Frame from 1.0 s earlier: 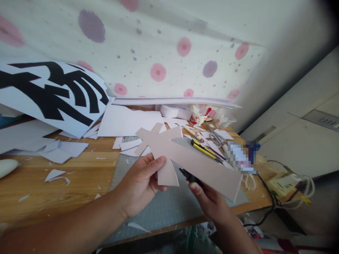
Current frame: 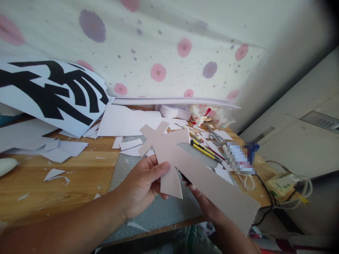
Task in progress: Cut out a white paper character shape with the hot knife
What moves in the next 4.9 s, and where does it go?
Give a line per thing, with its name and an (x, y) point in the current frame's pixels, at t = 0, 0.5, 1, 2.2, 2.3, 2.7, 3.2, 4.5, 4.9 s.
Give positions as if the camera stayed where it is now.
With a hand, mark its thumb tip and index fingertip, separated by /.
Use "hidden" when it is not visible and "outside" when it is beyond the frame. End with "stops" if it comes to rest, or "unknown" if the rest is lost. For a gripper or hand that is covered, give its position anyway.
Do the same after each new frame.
white foam character cutout: (181, 157) (178, 151) (179, 153) (175, 151) (169, 149) (168, 153) (169, 154) (176, 152) (176, 155)
black utility knife: (186, 181) (193, 182) (190, 179) hidden hidden hidden (190, 172) (201, 179) (201, 179)
left hand: (175, 164)/(176, 167) (169, 154)/(169, 158) (171, 158)/(171, 163) (169, 156)/(170, 156) (167, 155)/(168, 151) (172, 161)/(170, 155) (176, 166)/(171, 160) (172, 159)/(167, 160) (174, 162)/(165, 167)
right hand: (191, 184)/(184, 183) (193, 191)/(186, 177) (189, 184)/(184, 182) (187, 173)/(183, 166) (186, 174)/(183, 165) (191, 175)/(186, 165) (200, 177)/(190, 181) (190, 197)/(182, 204) (189, 201)/(181, 209)

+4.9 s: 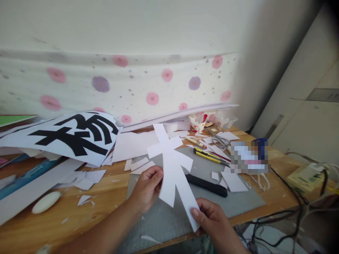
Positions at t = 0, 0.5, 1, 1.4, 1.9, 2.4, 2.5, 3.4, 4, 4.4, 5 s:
white foam character cutout: (172, 166) (170, 169) (160, 185) (170, 188) (171, 192) (174, 206) (174, 207) (177, 207) (178, 210) stops
black utility knife: (207, 186) (207, 186) (207, 186) (196, 179) (217, 190) (198, 209) (198, 209) (197, 209) (201, 203) (204, 196) (203, 218)
left hand: (166, 172)/(163, 179) (162, 168)/(160, 172) (159, 170)/(161, 172) (168, 171)/(163, 181) (168, 174)/(166, 181) (174, 194)/(180, 186) (175, 200)/(181, 187) (177, 204)/(177, 199) (177, 210)/(180, 199) (178, 211)/(185, 194) (177, 209)/(185, 191)
right hand: (190, 207)/(189, 218) (188, 211)/(190, 225) (173, 229)/(169, 249) (200, 190)/(197, 176) (218, 193)/(209, 183) (210, 221)/(191, 191) (209, 219)/(191, 192) (208, 219)/(191, 191) (210, 212)/(196, 188) (213, 206)/(199, 183) (215, 228)/(196, 200)

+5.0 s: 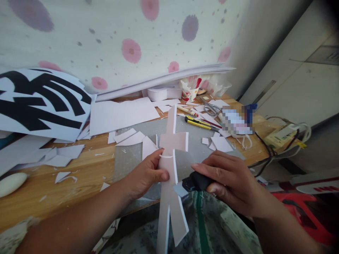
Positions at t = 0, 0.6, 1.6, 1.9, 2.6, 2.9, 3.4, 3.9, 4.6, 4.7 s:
white foam character cutout: (169, 178) (170, 178) (169, 171) (169, 170) (167, 168) (165, 168) (169, 172) stops
black utility knife: (199, 182) (195, 164) (196, 154) (195, 154) (197, 160) (205, 162) (202, 192) (201, 178) (198, 168) (199, 182)
left hand: (170, 178)/(177, 158) (173, 179)/(173, 166) (169, 182)/(172, 170) (170, 182)/(171, 167) (167, 172)/(175, 156) (163, 164)/(166, 160) (169, 170)/(168, 165) (171, 172)/(174, 159) (171, 176)/(174, 161) (170, 172)/(174, 159)
right hand: (211, 190)/(191, 166) (205, 173)/(189, 152) (198, 164)/(189, 145) (197, 164)/(189, 146) (204, 172)/(192, 151) (213, 168)/(197, 152) (212, 202)/(188, 177) (205, 188)/(190, 167) (204, 179)/(191, 158) (210, 193)/(190, 170)

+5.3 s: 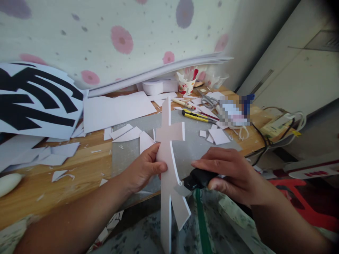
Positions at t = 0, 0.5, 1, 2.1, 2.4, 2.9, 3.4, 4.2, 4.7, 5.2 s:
white foam character cutout: (168, 168) (169, 170) (169, 167) (169, 170) (168, 167) (168, 167) (169, 170) (169, 170) (144, 167) (138, 142)
black utility knife: (199, 179) (196, 153) (207, 191) (196, 150) (207, 187) (205, 182) (196, 162) (202, 174) (199, 172) (175, 170)
left hand: (169, 167)/(172, 154) (170, 170)/(174, 155) (170, 166)/(170, 155) (169, 170)/(173, 156) (168, 166)/(169, 154) (170, 166)/(171, 154) (170, 168)/(174, 154) (170, 169)/(173, 154) (139, 138)/(150, 146) (143, 132)/(144, 132)
right hand: (210, 188)/(190, 167) (200, 162)/(190, 144) (222, 202)/(193, 176) (200, 160)/(191, 142) (220, 197)/(192, 173) (216, 192)/(192, 170) (202, 170)/(188, 151) (212, 186)/(192, 165) (204, 186)/(184, 159) (156, 185)/(152, 173)

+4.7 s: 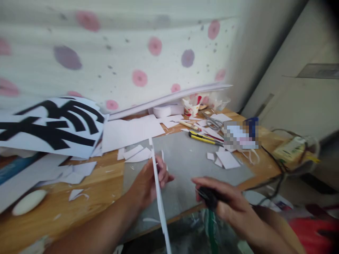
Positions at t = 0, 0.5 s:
white foam character cutout: (158, 189) (152, 163)
black utility knife: (209, 198) (186, 194)
left hand: (154, 161)/(162, 168) (156, 154)/(157, 154)
right hand: (215, 213)/(194, 183) (168, 209)/(163, 196)

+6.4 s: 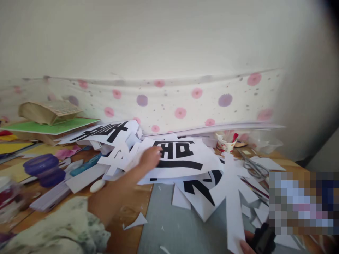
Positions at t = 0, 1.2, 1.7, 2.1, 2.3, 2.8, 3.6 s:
white foam character cutout: hidden (251, 192) (237, 193) (277, 201) (276, 204) (236, 194) (186, 188)
black utility knife: hidden outside outside outside outside outside (215, 249)
paper sheet printed with boxy black character: (175, 157) (180, 170) stops
bunch of white character cutouts: (118, 158) hidden (79, 154) (188, 183) (188, 181) (182, 183) (171, 198)

